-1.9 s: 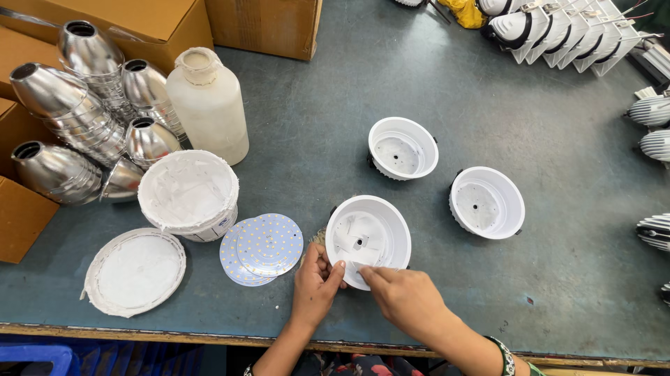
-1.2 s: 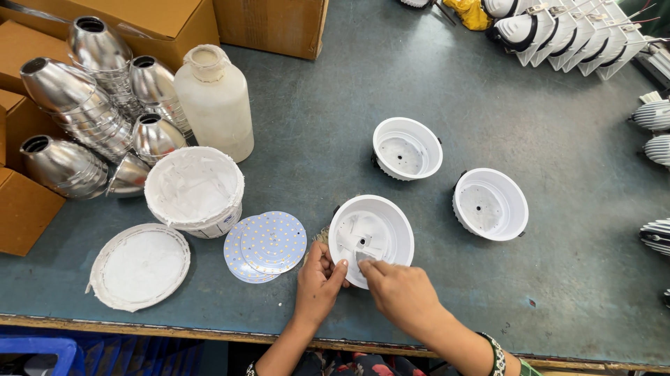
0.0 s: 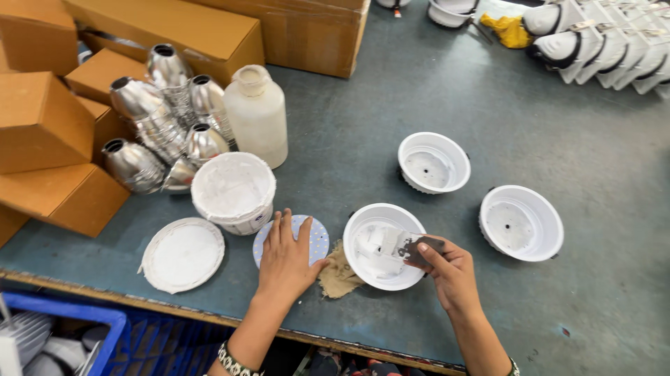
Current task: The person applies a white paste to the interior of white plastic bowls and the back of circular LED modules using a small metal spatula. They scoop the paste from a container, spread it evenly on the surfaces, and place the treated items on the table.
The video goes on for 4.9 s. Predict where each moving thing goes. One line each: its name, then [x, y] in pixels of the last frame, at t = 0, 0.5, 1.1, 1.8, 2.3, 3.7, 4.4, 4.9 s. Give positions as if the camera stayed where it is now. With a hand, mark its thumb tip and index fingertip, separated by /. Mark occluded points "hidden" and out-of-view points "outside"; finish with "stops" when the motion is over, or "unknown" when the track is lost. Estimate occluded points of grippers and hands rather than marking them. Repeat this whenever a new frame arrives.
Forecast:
small metal spatula: [412, 247] [426, 250] [421, 275] [370, 305] [367, 322] [228, 176] [216, 173] [231, 194]
circular LED module: [298, 241] [307, 247] [310, 281] [349, 287] [332, 284] [305, 287] [302, 286] [299, 288]
left hand: [324, 262]/[306, 214] [335, 270]/[315, 219] [285, 268]/[304, 234] [318, 284]/[337, 233] [294, 281]/[310, 234] [265, 288]/[293, 246] [260, 287]/[290, 244] [258, 290]/[288, 246]
right hand: [424, 246]/[415, 241] [436, 253]/[429, 244] [436, 280]/[428, 271] [374, 324]/[379, 310] [377, 346]/[376, 334] [238, 180]/[233, 180] [225, 169]/[217, 169] [238, 192]/[226, 191]

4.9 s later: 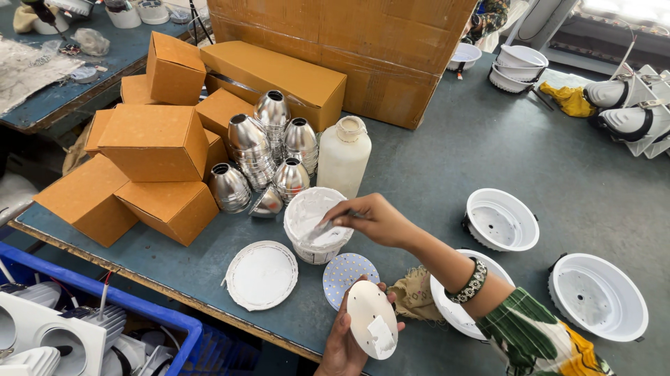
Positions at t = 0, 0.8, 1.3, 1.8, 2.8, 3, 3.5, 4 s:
small metal spatula: [330, 225] [382, 215] [408, 340] [409, 339] [429, 358] [442, 344] [440, 312] [421, 311]
circular LED module: [372, 320] [365, 314] [378, 324] [385, 326] [378, 313] [387, 318] [415, 338] [412, 335]
left hand: [346, 315]/[365, 278] [333, 307]/[357, 271] [347, 323]/[364, 270] [360, 329]/[365, 273] [347, 307]/[356, 266] [355, 311]/[372, 267] [400, 344]/[402, 283] [390, 340]/[401, 281]
right hand: [336, 223]/[325, 221] [392, 213]/[384, 209] [438, 353]/[420, 341] [437, 351]/[423, 340] [463, 367]/[448, 363] [468, 356]/[459, 345] [456, 328]/[450, 307] [448, 332]/[438, 315]

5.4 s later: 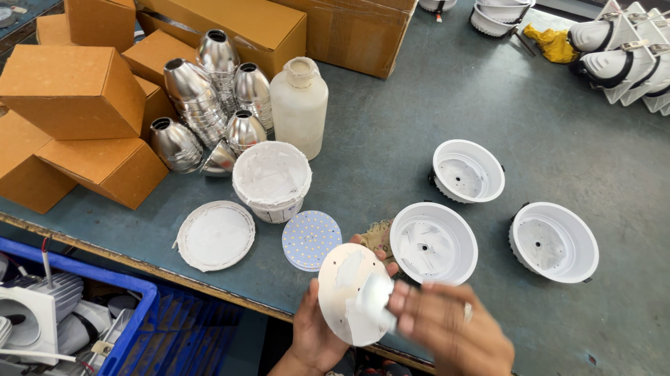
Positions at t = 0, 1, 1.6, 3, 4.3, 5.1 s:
small metal spatula: [381, 301] [393, 292] [402, 297] [382, 301] [365, 304] [373, 326]
circular LED module: [354, 294] [361, 307] [368, 312] [364, 302] [365, 300] [359, 293]
left hand: [310, 277]/[359, 240] [356, 356]/[352, 246] [373, 368]/[355, 254] [352, 342]/[340, 242] [329, 283]/[355, 243] [322, 273]/[340, 241]
right hand: [413, 323]/[409, 317] [412, 304]/[408, 290] [412, 304]/[408, 284] [402, 324]/[401, 310] [391, 325]/[383, 311] [387, 350]/[389, 332]

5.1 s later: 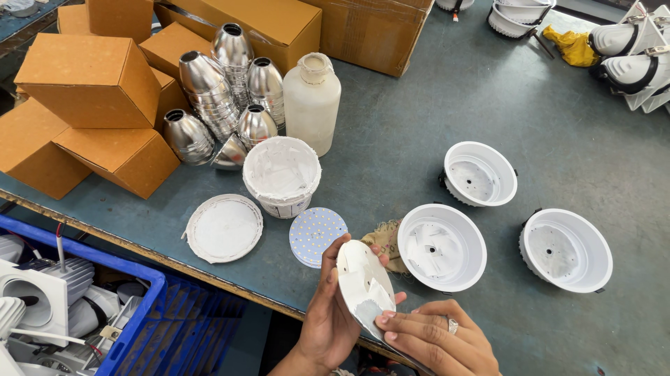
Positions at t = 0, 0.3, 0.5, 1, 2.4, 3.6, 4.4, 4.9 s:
small metal spatula: [378, 321] [385, 329] [417, 307] [395, 310] [398, 351] [411, 288] [406, 290] [391, 303]
circular LED module: [365, 288] [360, 283] [362, 287] [366, 295] [352, 280] [375, 309] [359, 314] [365, 319]
left hand: [329, 266]/[348, 236] [322, 263]/[342, 230] [319, 262]/[351, 227] [331, 293]/[353, 238] [338, 312]/[311, 252] [366, 359]/[365, 247] [330, 350]/[360, 251] [352, 371]/[360, 255]
right hand: [392, 345]/[394, 328] [407, 344]/[407, 329] [436, 319]/[439, 312] [419, 333]/[414, 318] [425, 366]/[422, 362] [425, 304]/[428, 288] [425, 310]/[420, 291] [418, 315]/[419, 303]

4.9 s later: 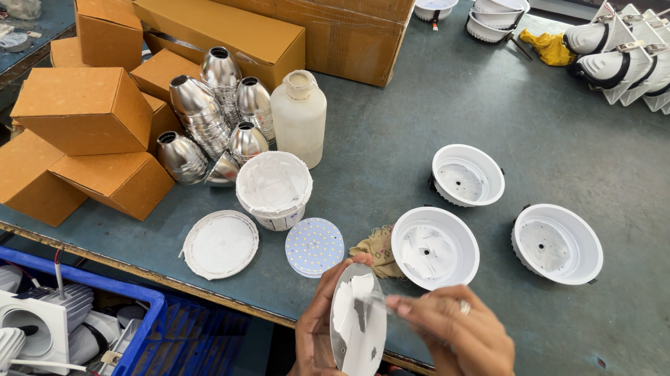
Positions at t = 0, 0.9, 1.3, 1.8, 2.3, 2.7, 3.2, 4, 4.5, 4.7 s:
small metal spatula: [381, 303] [376, 292] [375, 304] [399, 302] [386, 330] [378, 330] [354, 308] [371, 315] [372, 303] [362, 314]
circular LED module: [358, 321] [365, 319] [362, 309] [350, 303] [332, 306] [345, 314] [344, 312] stops
left hand: [347, 371]/[352, 260] [361, 371]/[354, 262] [359, 357]/[350, 255] [306, 308]/[341, 241] [295, 259]/[360, 252] [303, 272]/[374, 269] [304, 304]/[344, 250] [294, 315]/[334, 249] [297, 317]/[335, 250] [298, 320]/[336, 249]
right hand: [409, 313]/[407, 301] [393, 316]/[391, 297] [390, 329]/[392, 309] [418, 320]/[421, 308] [404, 353]/[408, 346] [402, 352]/[401, 343] [364, 339]/[363, 324] [383, 332]/[387, 319] [389, 324]/[391, 311] [377, 332]/[375, 323]

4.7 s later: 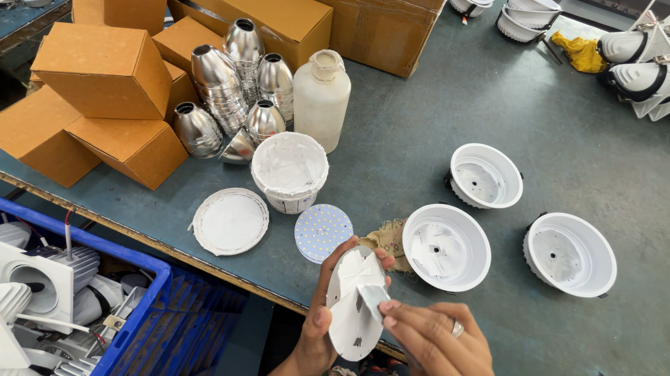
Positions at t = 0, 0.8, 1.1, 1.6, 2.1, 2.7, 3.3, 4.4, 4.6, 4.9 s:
small metal spatula: [378, 305] [389, 329] [382, 324] [423, 317] [447, 310] [594, 333] [530, 330] [504, 332] [501, 329] [507, 319]
circular LED module: [356, 302] [354, 300] [356, 304] [344, 289] [359, 279] [469, 245] [469, 231] [475, 111] [502, 90] [502, 90]
white plastic bowl: [446, 248] [446, 248] [446, 248] [446, 248] [446, 248] [446, 248] [455, 226] [474, 106] [501, 86] [501, 86]
left hand: [318, 305]/[355, 237] [315, 303]/[350, 235] [327, 341]/[339, 245] [292, 274]/[337, 228] [323, 246]/[370, 224] [466, 263]/[465, 211] [432, 263]/[448, 257] [439, 147]/[437, 122] [474, 130]/[467, 120] [477, 155]/[479, 145]
right hand: [393, 324]/[392, 315] [409, 353]/[402, 343] [403, 352]/[405, 335] [447, 342]/[451, 327] [473, 330]/[476, 328] [612, 351]/[611, 341] [551, 338]/[546, 326] [521, 324]/[510, 311] [521, 325]/[511, 313] [528, 323]/[520, 312]

